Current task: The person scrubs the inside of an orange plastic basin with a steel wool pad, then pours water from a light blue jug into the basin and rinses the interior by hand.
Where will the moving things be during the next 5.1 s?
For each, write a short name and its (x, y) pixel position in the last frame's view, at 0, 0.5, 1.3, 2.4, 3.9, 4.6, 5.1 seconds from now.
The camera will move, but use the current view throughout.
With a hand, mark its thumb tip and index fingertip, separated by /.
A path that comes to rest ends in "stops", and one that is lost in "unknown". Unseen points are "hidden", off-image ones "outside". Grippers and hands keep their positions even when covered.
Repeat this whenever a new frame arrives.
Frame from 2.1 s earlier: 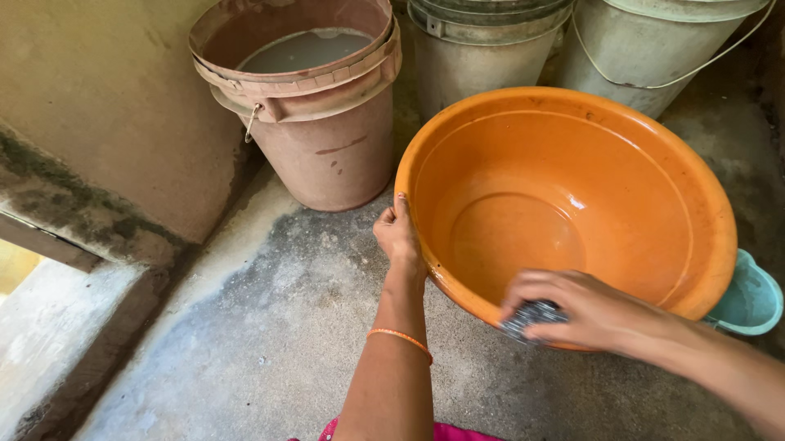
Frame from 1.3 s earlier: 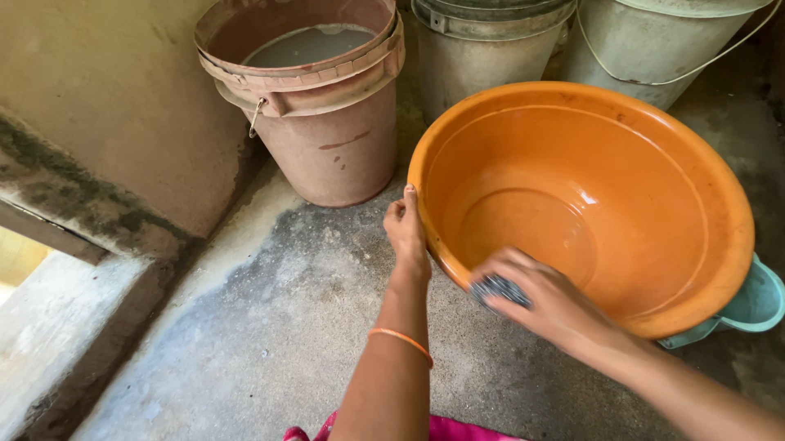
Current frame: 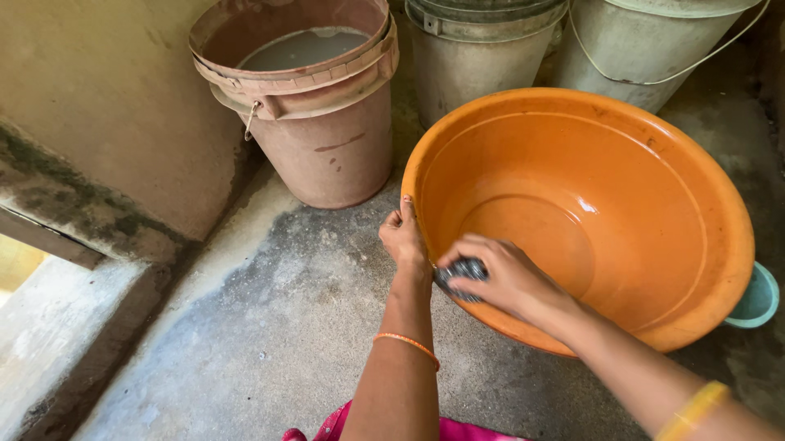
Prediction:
orange plastic basin: (577, 222) (572, 223) (569, 214) (573, 225) (565, 196) (575, 217) (581, 217)
steel wool pad: (461, 277) (486, 297) (452, 249) (458, 272) (508, 277) (551, 316) (522, 307)
left hand: (404, 196)/(417, 220) (405, 196)/(416, 222) (404, 230)/(426, 240) (400, 198)/(413, 221) (422, 209)/(435, 226) (418, 201)/(424, 214) (417, 203)/(428, 216)
right hand: (456, 292)/(450, 274) (477, 309)/(468, 289) (441, 261)/(443, 239) (449, 282)/(445, 265) (492, 296)/(488, 269) (530, 339)/(521, 316) (517, 335)/(500, 310)

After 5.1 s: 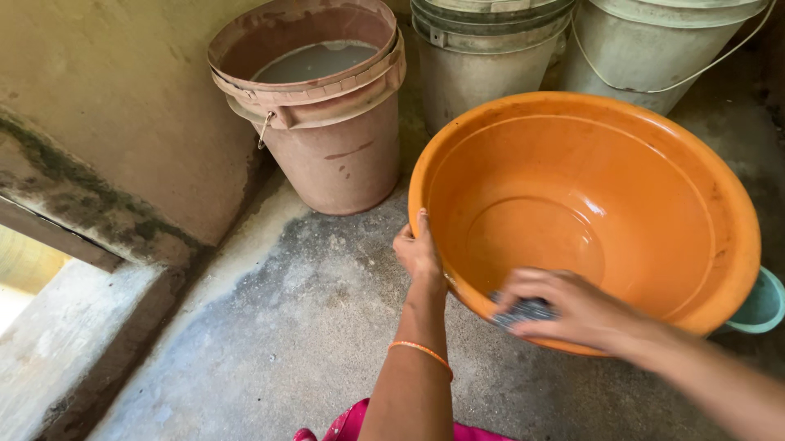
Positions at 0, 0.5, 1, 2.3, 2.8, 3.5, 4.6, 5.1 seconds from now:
orange plastic basin: (583, 223) (582, 219) (574, 224) (548, 210) (565, 191) (556, 184) (576, 189) (579, 188)
steel wool pad: (524, 311) (478, 279) (471, 268) (480, 288) (497, 303) (468, 282) (534, 319) (563, 307)
left hand: (420, 210)/(432, 223) (419, 202)/(427, 214) (415, 217)/(423, 236) (417, 212)/(402, 209) (446, 174)/(428, 158) (437, 173)/(424, 158) (454, 169)/(450, 151) (459, 182)/(453, 157)
right hand: (519, 339)/(502, 315) (469, 296)/(464, 275) (461, 283)/(461, 264) (470, 290)/(467, 275) (506, 309)/(495, 300) (483, 292)/(465, 276) (532, 332)/(539, 323) (557, 319)/(556, 303)

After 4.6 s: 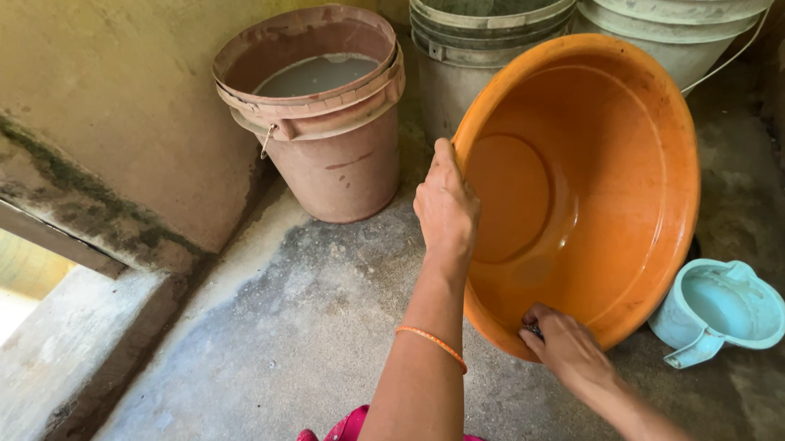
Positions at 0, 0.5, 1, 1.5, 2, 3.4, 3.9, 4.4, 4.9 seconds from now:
orange plastic basin: (573, 198) (576, 198) (576, 197) (589, 204) (585, 199) (599, 199) (600, 202) (598, 199) (591, 193)
steel wool pad: (535, 327) (563, 315) (595, 315) (552, 333) (502, 313) (515, 316) (531, 335) (516, 327) (490, 286)
left hand: (454, 179)/(449, 161) (458, 191)/(453, 167) (460, 191)/(452, 163) (472, 189)/(469, 168) (478, 189)/(475, 165) (476, 168)/(478, 148) (471, 177)/(471, 153) stops
right hand: (532, 340)/(540, 331) (557, 327)/(557, 311) (584, 330)/(577, 313) (552, 338)/(545, 324) (508, 324)/(499, 301) (519, 323)/(516, 294) (536, 340)/(535, 334) (527, 331)/(524, 325) (497, 302)/(492, 283)

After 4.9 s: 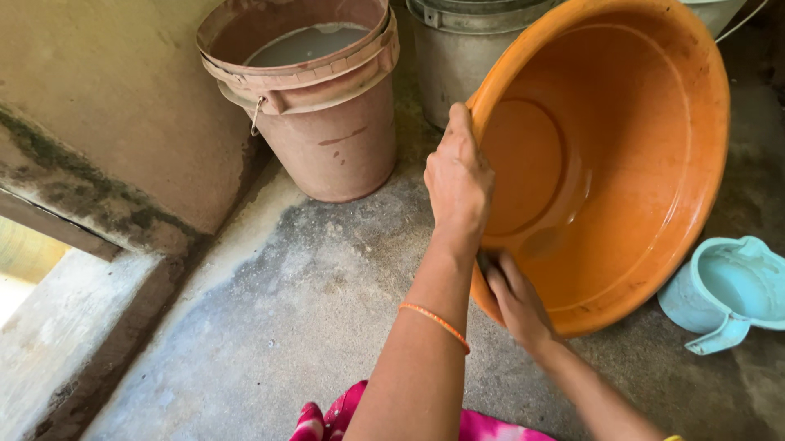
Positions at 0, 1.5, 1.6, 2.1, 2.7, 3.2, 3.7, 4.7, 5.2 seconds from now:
orange plastic basin: (592, 163) (594, 168) (593, 167) (584, 162) (568, 173) (579, 169) (583, 170) (585, 169) (577, 172)
steel wool pad: (488, 263) (571, 286) (487, 274) (546, 283) (553, 284) (483, 277) (483, 274) (500, 282) (491, 281)
left hand: (467, 151)/(464, 128) (466, 159)/(462, 137) (463, 161)/(459, 138) (475, 156)/(446, 129) (440, 190)/(420, 147) (448, 187)/(431, 137) (451, 188)/(438, 138) (445, 182)/(432, 134) (444, 177)/(433, 131)
right hand: (496, 279)/(491, 261) (569, 301)/(565, 276) (498, 286)/(495, 268) (528, 325)/(539, 275) (566, 335)/(541, 280) (500, 331)/(493, 278) (476, 315)/(487, 259) (507, 293)/(515, 272) (501, 282)/(502, 289)

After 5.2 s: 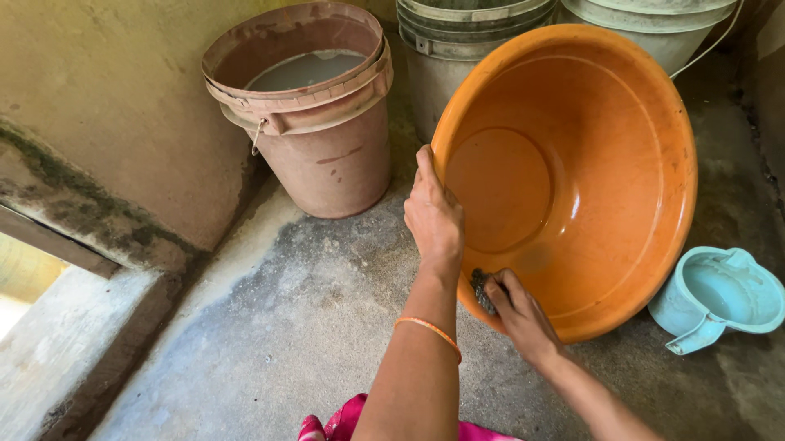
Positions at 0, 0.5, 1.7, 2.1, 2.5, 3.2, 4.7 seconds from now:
steel wool pad: (485, 290) (482, 287) (592, 291) (493, 300) (484, 292) (504, 264) (494, 210)
left hand: (437, 189)/(426, 146) (439, 187)/(428, 143) (440, 198)/(431, 173) (449, 196)/(437, 162) (448, 191)/(437, 163) (467, 183)/(446, 177) (470, 149)/(454, 145)
right hand: (494, 291)/(496, 298) (493, 298)/(490, 277) (578, 331)/(553, 287) (509, 343)/(506, 288) (484, 327)/(493, 280) (500, 290)/(509, 251) (484, 215)/(487, 198)

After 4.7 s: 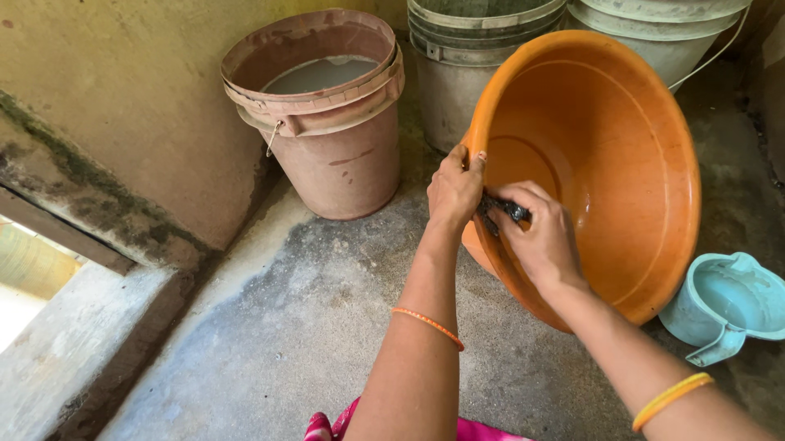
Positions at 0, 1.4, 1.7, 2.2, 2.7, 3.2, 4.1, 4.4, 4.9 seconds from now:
orange plastic basin: (579, 184) (572, 172) (574, 173) (577, 174) (579, 174) (593, 178) (594, 172) (595, 173) (580, 189)
steel wool pad: (503, 211) (529, 250) (520, 228) (506, 215) (528, 219) (599, 302) (530, 235) (579, 302) (543, 301)
left hand: (479, 152)/(463, 148) (470, 153)/(458, 157) (477, 153)/(466, 163) (483, 159)/(469, 169) (503, 153)/(486, 163) (513, 151)/(496, 166) (511, 144)/(492, 148) (502, 147)/(489, 162) (469, 200)/(451, 191)
right hand: (493, 216)/(496, 199) (509, 262)/(508, 239) (506, 244)/(511, 227) (494, 227)/(502, 207) (515, 225)/(526, 199) (610, 296)/(601, 292) (531, 251)/(540, 230) (560, 321)/(577, 287) (519, 320)/(526, 276)

